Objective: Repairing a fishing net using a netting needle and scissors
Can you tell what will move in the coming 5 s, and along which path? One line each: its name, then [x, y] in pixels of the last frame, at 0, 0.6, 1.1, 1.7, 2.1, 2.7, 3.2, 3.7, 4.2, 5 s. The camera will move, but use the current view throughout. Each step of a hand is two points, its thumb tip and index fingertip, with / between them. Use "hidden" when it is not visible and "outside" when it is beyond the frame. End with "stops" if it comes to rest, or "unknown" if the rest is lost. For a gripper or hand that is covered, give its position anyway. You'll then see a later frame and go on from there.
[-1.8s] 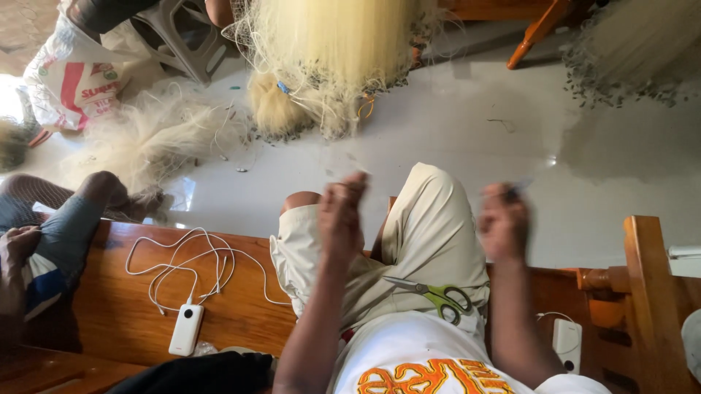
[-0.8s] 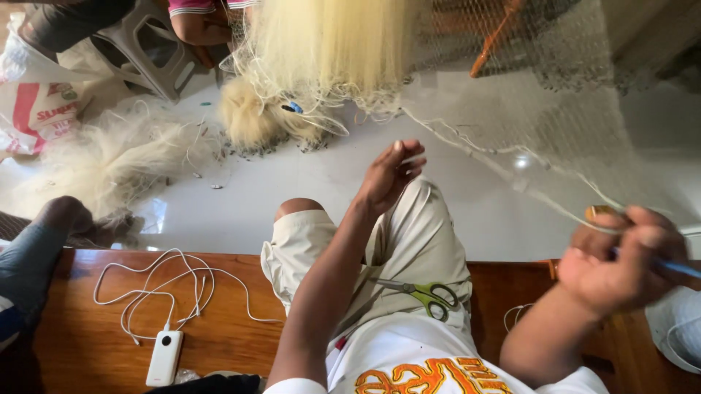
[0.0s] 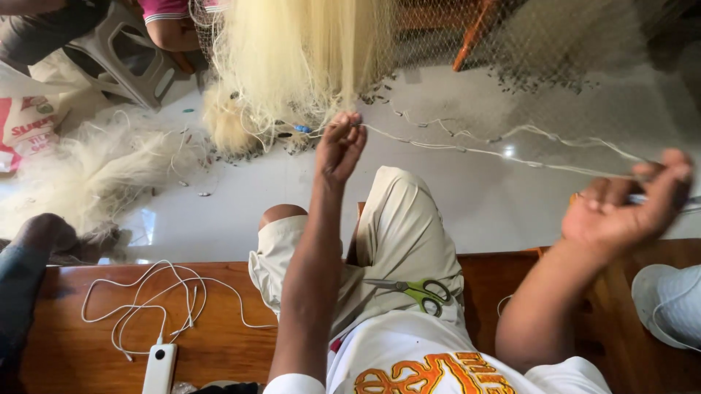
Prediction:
blue netting needle: [657, 199] [592, 179] [591, 180] [603, 182] [580, 174] [554, 169] [492, 170] [485, 175] [451, 197] [436, 243]
cream fishing net with weighted line: [340, 66] [307, 85] [309, 88] [310, 89] [313, 89] [306, 86] [299, 86] [296, 89] [297, 83] [308, 65]
left hand: [349, 120]/[345, 119] [318, 134]/[300, 133] [344, 148]/[326, 126] [317, 138]/[325, 136] [341, 160]/[321, 135] [277, 169]/[260, 148] [245, 171]/[232, 162] [241, 172]/[229, 164] [361, 174]/[397, 197] [305, 152]/[311, 135]
right hand: [680, 180]/[671, 158] [584, 155]/[574, 148] [582, 157]/[572, 149] [595, 159]/[584, 151] [570, 153]/[558, 158] [527, 154]/[531, 150] [476, 157]/[474, 156] [467, 164]/[463, 162] [431, 187]/[427, 189] [419, 254]/[422, 249]

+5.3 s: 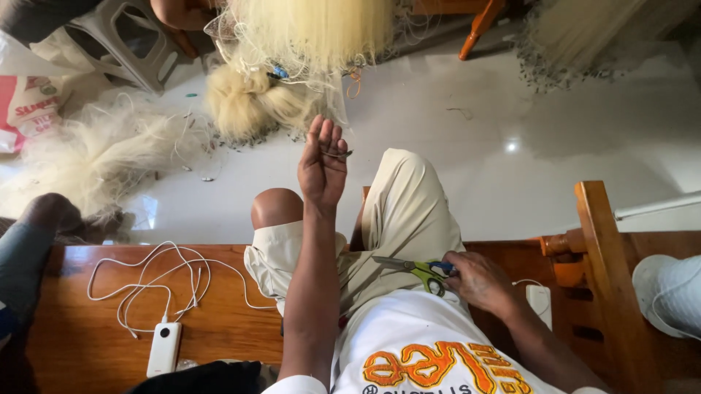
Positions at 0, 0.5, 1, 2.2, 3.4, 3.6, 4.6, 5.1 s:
blue netting needle: [441, 266] [438, 268] [428, 270] [417, 179] [420, 179] [428, 207] [420, 177] [392, 197]
green-handled scissors: [422, 270] [420, 268] [415, 267] [402, 168] [406, 172] [411, 206] [419, 275] [419, 275]
cream fishing net with weighted line: [315, 46] [309, 47] [292, 52] [304, 65] [300, 68] [295, 68] [299, 61] [313, 60]
left hand: [310, 135]/[318, 117] [317, 141]/[320, 133] [322, 151]/[330, 150] [349, 158]/[333, 164] [363, 163]/[340, 167] [356, 162]/[336, 166] [315, 162]/[317, 158] [401, 226]/[385, 186]
right hand: [447, 281]/[444, 265] [448, 284]/[444, 268] [432, 288]/[427, 259] [415, 184]/[406, 156] [417, 192]/[414, 159] [424, 226]/[419, 195] [421, 184]/[415, 182] [395, 202]/[390, 190]

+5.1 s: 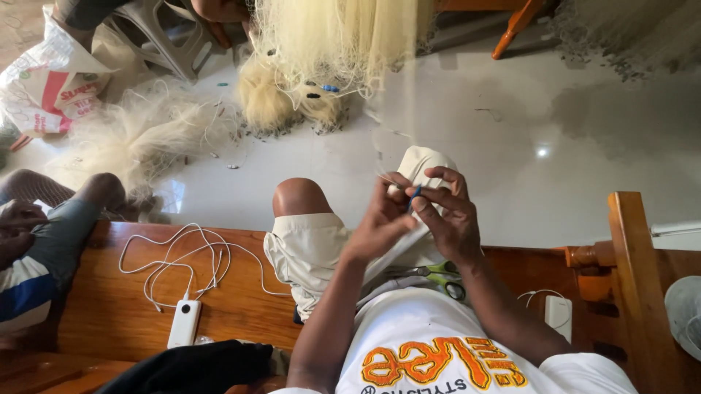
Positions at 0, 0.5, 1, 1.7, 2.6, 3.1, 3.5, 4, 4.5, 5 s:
blue netting needle: [414, 195] [490, 180] [479, 184] [523, 187] [544, 182] [525, 179] [438, 216] [457, 199] [462, 169] [447, 163]
cream fishing net with weighted line: [345, 53] [352, 58] [337, 66] [328, 63] [338, 62] [343, 66] [347, 68] [335, 70] [330, 66] [327, 66]
left hand: [421, 225]/[408, 183] [393, 208]/[374, 193] [381, 206]/[359, 199] [377, 206]/[351, 197] [382, 203]/[361, 199] [390, 210]/[364, 204] [399, 215]/[369, 208] [353, 201]/[345, 199] [360, 165]/[371, 143] [338, 153]/[349, 158]
right hand: [417, 200]/[413, 188] [507, 182]/[501, 173] [480, 187]/[475, 176] [524, 178]/[515, 175] [548, 163]/[544, 168] [509, 170]/[505, 173] [403, 228]/[401, 203] [424, 197]/[424, 196] [430, 161]/[431, 156] [415, 157]/[416, 155]

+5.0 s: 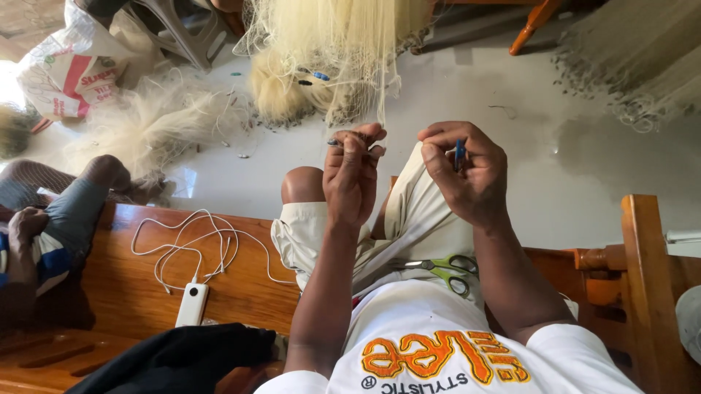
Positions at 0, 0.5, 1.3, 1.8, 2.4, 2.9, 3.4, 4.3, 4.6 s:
blue netting needle: [459, 154] [427, 152] [434, 176] [436, 178] [434, 161] [433, 162] [420, 152] [398, 135] [398, 186]
cream fishing net with weighted line: [342, 53] [343, 58] [355, 72] [350, 70] [337, 62] [339, 63] [347, 63] [347, 62] [340, 63]
left hand: [349, 142]/[359, 147] [371, 153]/[357, 166] [390, 181]/[368, 194] [387, 183]/[369, 197] [383, 163]/[364, 179] [382, 162]/[364, 179] [387, 163]/[365, 177] [401, 159]/[383, 170] [397, 142]/[381, 160]
right hand: [426, 147]/[427, 145] [401, 150]/[401, 151] [408, 179]/[410, 180] [407, 181]/[408, 181] [404, 160]/[405, 164] [404, 160]/[405, 164] [428, 158]/[407, 147] [397, 144]/[395, 130] [399, 217]/[381, 208]

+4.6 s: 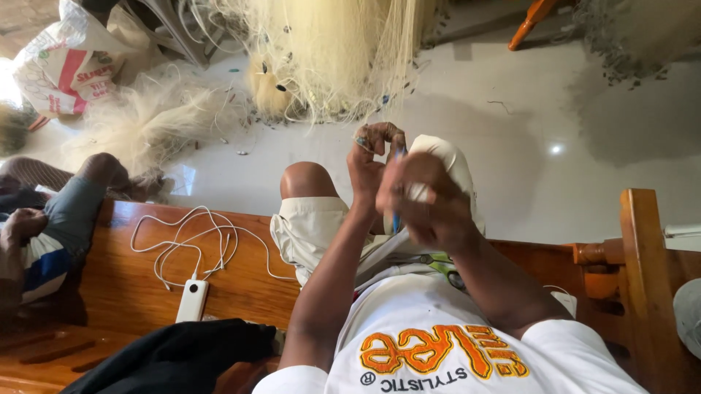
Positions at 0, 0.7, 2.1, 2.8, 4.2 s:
blue netting needle: [398, 181] [407, 148] [406, 195] [441, 195] [385, 151]
left hand: [397, 136]/[380, 155] [389, 136]/[370, 149] [392, 153]/[371, 163] [372, 146]/[359, 156] [356, 153]/[355, 164]
right hand: [399, 211]/[381, 202] [417, 154]/[422, 140] [398, 202]/[400, 216] [428, 198]/[420, 204] [392, 141]/[391, 147]

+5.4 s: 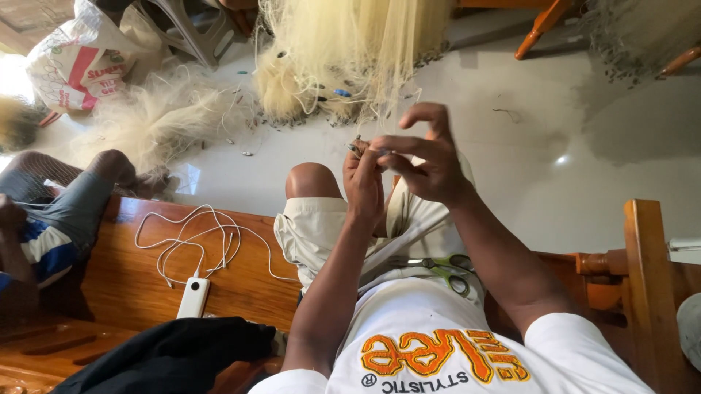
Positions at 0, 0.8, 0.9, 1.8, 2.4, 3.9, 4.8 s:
blue netting needle: [389, 152] [457, 173] [467, 184] [427, 253] hidden [382, 154] [433, 123]
cream fishing net with weighted line: [356, 53] [361, 58] [362, 58] [329, 63] [321, 63] [349, 50] [332, 42]
left hand: [377, 146]/[374, 155] [365, 138]/[359, 149] [364, 140]/[359, 151] [380, 146]/[358, 165] [352, 144]/[348, 160] [369, 149]/[366, 165] [338, 129]/[340, 138]
right hand: [382, 159]/[376, 142] [440, 178]/[448, 182] [448, 189]/[449, 196] [401, 249]/[395, 248] [437, 188]/[429, 180] [375, 167]/[373, 135] [426, 142]/[428, 119]

